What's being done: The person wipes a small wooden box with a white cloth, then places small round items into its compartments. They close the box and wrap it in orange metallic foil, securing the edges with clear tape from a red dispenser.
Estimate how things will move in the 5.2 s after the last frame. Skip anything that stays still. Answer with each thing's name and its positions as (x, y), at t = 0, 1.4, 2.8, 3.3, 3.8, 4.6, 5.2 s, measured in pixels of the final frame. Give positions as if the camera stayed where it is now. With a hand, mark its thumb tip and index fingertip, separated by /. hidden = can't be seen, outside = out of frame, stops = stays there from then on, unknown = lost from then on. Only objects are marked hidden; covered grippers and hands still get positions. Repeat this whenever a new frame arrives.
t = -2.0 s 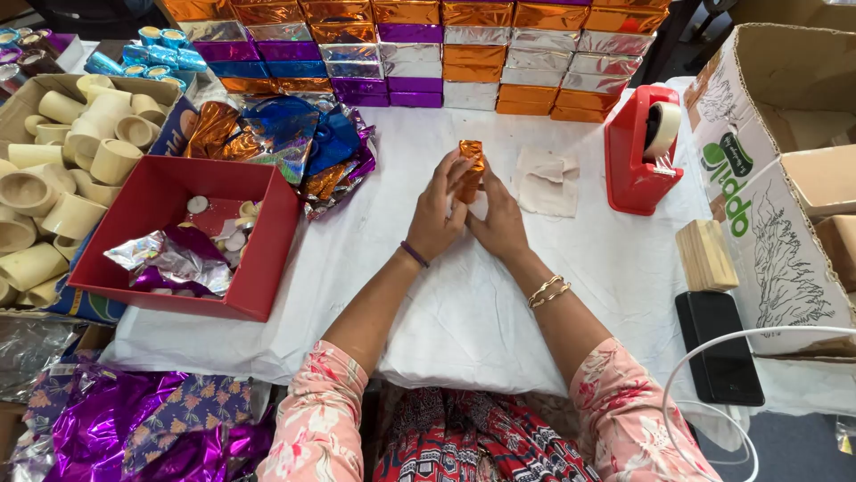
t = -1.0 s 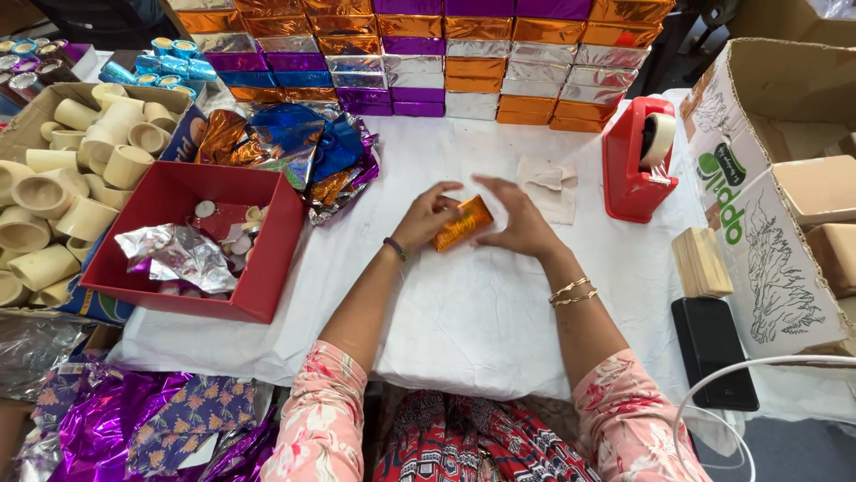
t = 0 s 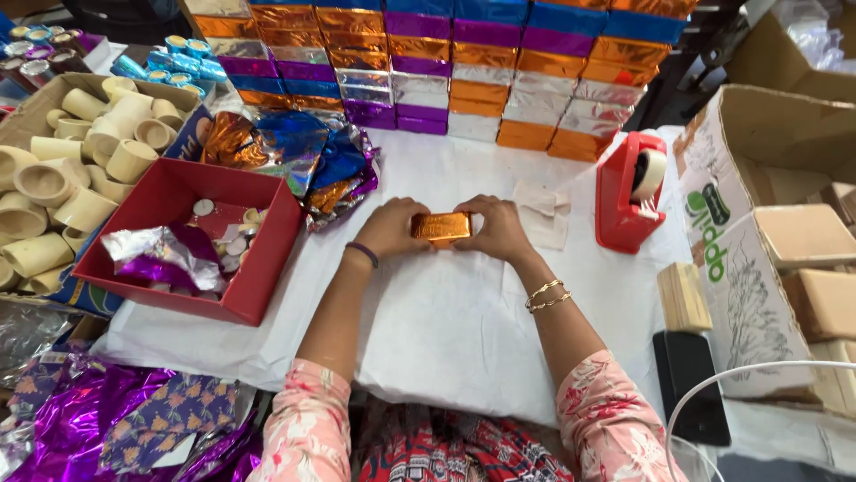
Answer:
small wooden box: (683, 297) (683, 297) hidden (497, 264) (490, 270) stops
left hand: (428, 251)/(427, 217) outside unknown
right hand: (457, 247)/(455, 214) (455, 223)/(452, 216) (668, 275)/(706, 258) (495, 261)/(489, 231) (530, 229)/(536, 218) (522, 225)/(526, 217) (525, 212)/(533, 211)

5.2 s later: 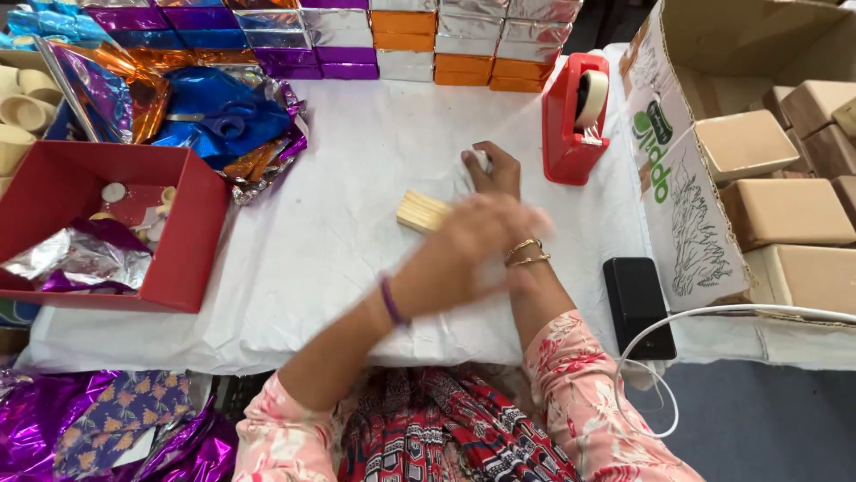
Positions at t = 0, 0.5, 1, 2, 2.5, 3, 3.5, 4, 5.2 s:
small wooden box: (424, 213) (425, 142) (453, 178) (426, 163) (416, 149) (407, 149) (411, 147) (403, 147) (403, 152)
small white cloth: (477, 161) (488, 151) (480, 142) (444, 152) (421, 178) (420, 193) (418, 185) (430, 187) (426, 186)
left hand: (512, 292)/(526, 247) (448, 156)/(426, 140) (443, 145)/(467, 156) (411, 134)/(438, 135) (399, 134)/(421, 127) (388, 130)/(403, 118) (392, 131)/(410, 122) (403, 131)/(399, 131) (401, 136)/(396, 131)
right hand: (464, 153)/(473, 151) (488, 135)/(488, 139) (459, 144)/(462, 138) (434, 163)/(435, 152) (435, 175)/(424, 151) (422, 180)/(417, 165) (423, 177)/(416, 161) (438, 167)/(429, 159) (429, 166)/(424, 178)

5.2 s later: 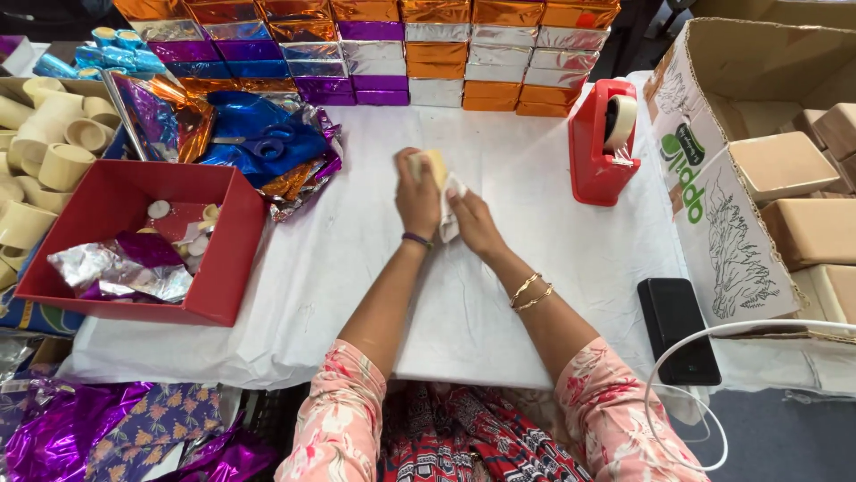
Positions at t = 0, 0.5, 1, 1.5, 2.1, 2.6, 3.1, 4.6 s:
small wooden box: (431, 174) (426, 174) (458, 176) (461, 191) (441, 174) (446, 172) (493, 194) (427, 165)
small white cloth: (451, 206) (448, 208) (469, 193) (474, 191) (455, 201) (455, 202) (525, 167) (447, 212)
left hand: (430, 158)/(424, 153) (416, 155)/(413, 151) (452, 160)/(453, 157) (464, 168)/(464, 162) (435, 158)/(437, 155) (434, 158)/(437, 157) (488, 197)/(460, 165) (424, 151)/(416, 137)
right hand: (455, 187)/(448, 199) (451, 189)/(445, 177) (474, 176)/(460, 177) (479, 173)/(464, 172) (460, 186)/(447, 191) (461, 184)/(447, 200) (527, 161)/(516, 153) (451, 192)/(440, 199)

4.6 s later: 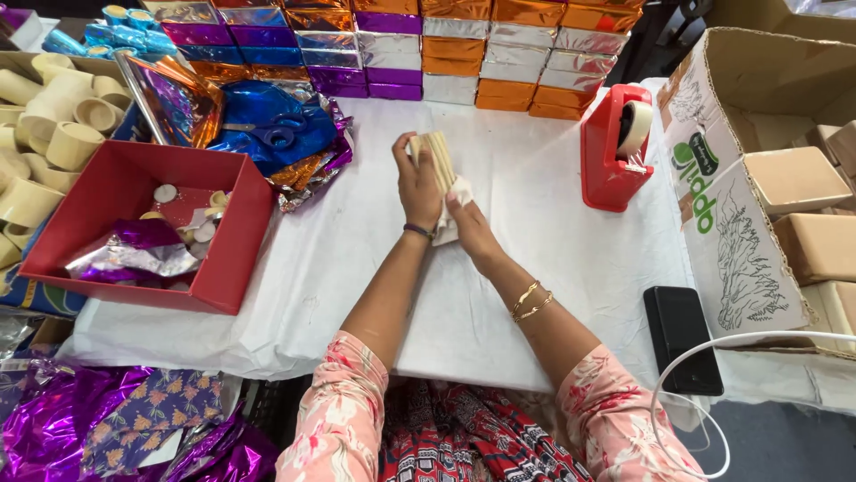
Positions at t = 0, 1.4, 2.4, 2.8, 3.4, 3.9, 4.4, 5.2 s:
small wooden box: (436, 163) (487, 200) (473, 168) (480, 176) (485, 177) (477, 173) (469, 173) (500, 224)
small white cloth: (453, 212) (503, 181) (511, 169) (507, 156) (499, 178) (493, 173) (488, 177) (515, 183)
left hand: (433, 149)/(426, 134) (488, 174)/(486, 161) (460, 159)/(440, 157) (472, 171)/(460, 154) (479, 178)/(471, 144) (473, 169)/(461, 147) (470, 157)/(456, 151) (506, 207)/(504, 174)
right hand: (459, 191)/(447, 197) (507, 163)/(487, 164) (511, 159)/(497, 153) (508, 167)/(495, 161) (503, 166)/(492, 165) (497, 164)/(482, 162) (487, 172)/(469, 172) (537, 155)/(516, 164)

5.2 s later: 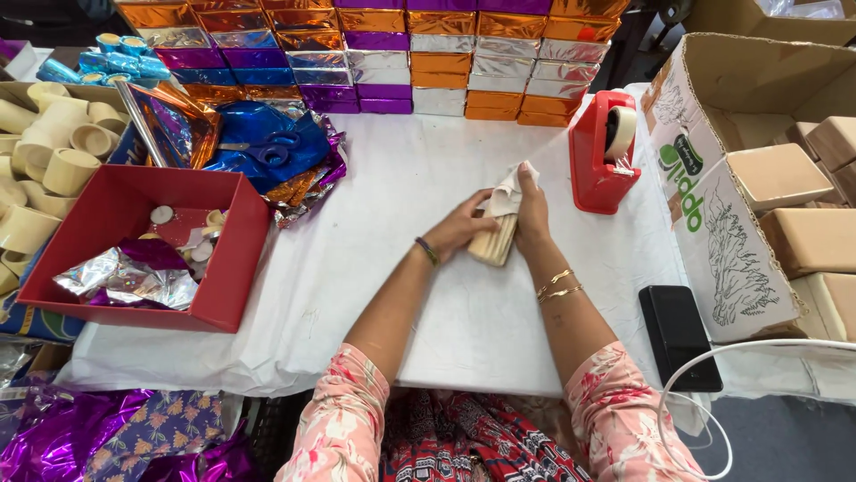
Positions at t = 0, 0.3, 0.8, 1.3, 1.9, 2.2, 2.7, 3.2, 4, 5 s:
small wooden box: (494, 234) (439, 169) (452, 174) (462, 178) (432, 175) (430, 180) (456, 179) (457, 181) (456, 177) (442, 177)
small white cloth: (507, 194) (459, 199) (469, 186) (482, 174) (456, 212) (460, 212) (471, 198) (470, 198) (465, 214) (455, 219)
left hand: (499, 218)/(497, 185) (438, 162)/(426, 138) (446, 165)/(443, 150) (457, 171)/(456, 159) (431, 160)/(418, 156) (431, 162)/(407, 162) (451, 178)/(438, 155) (446, 171)/(438, 152) (445, 168)/(447, 160) (437, 166)/(436, 160)
right hand: (527, 167)/(508, 176) (466, 189)/(457, 205) (463, 190)/(467, 172) (475, 180)/(468, 169) (457, 191)/(442, 200) (468, 185)/(457, 185) (479, 194)/(468, 181) (465, 194)/(460, 186) (464, 192)/(458, 182) (454, 195)/(448, 193)

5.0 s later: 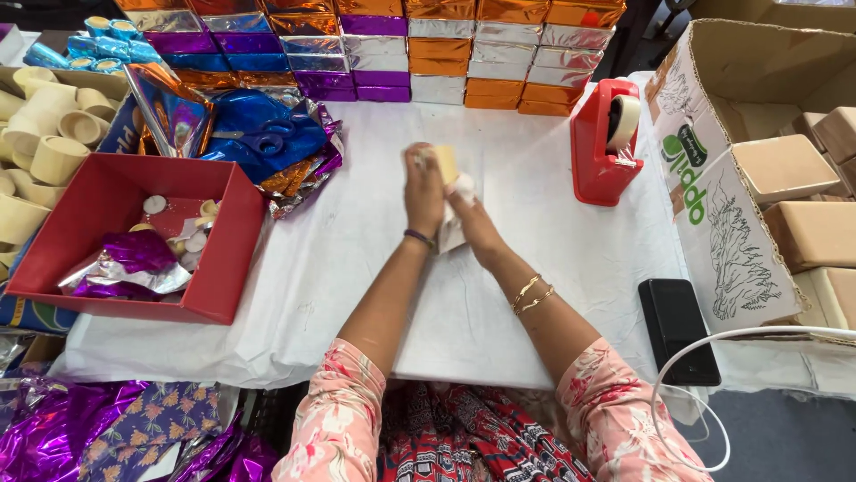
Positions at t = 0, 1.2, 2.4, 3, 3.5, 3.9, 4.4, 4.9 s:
small wooden box: (443, 169) (419, 167) (449, 171) (439, 169) (492, 197) (455, 153) (462, 162) (471, 166)
small white cloth: (456, 212) (448, 212) (462, 200) (450, 208) (527, 173) (464, 188) (473, 195) (479, 190)
left hand: (439, 157)/(438, 151) (409, 150)/(403, 148) (454, 163)/(443, 151) (433, 155)/(433, 152) (488, 187)/(478, 174) (455, 163)/(445, 137) (458, 162)/(448, 144) (467, 165)/(459, 147)
right hand: (455, 187)/(450, 185) (446, 191)/(441, 190) (474, 179)/(467, 167) (459, 187)/(457, 173) (536, 157)/(525, 151) (465, 183)/(474, 169) (475, 180)/(476, 166) (485, 172)/(474, 169)

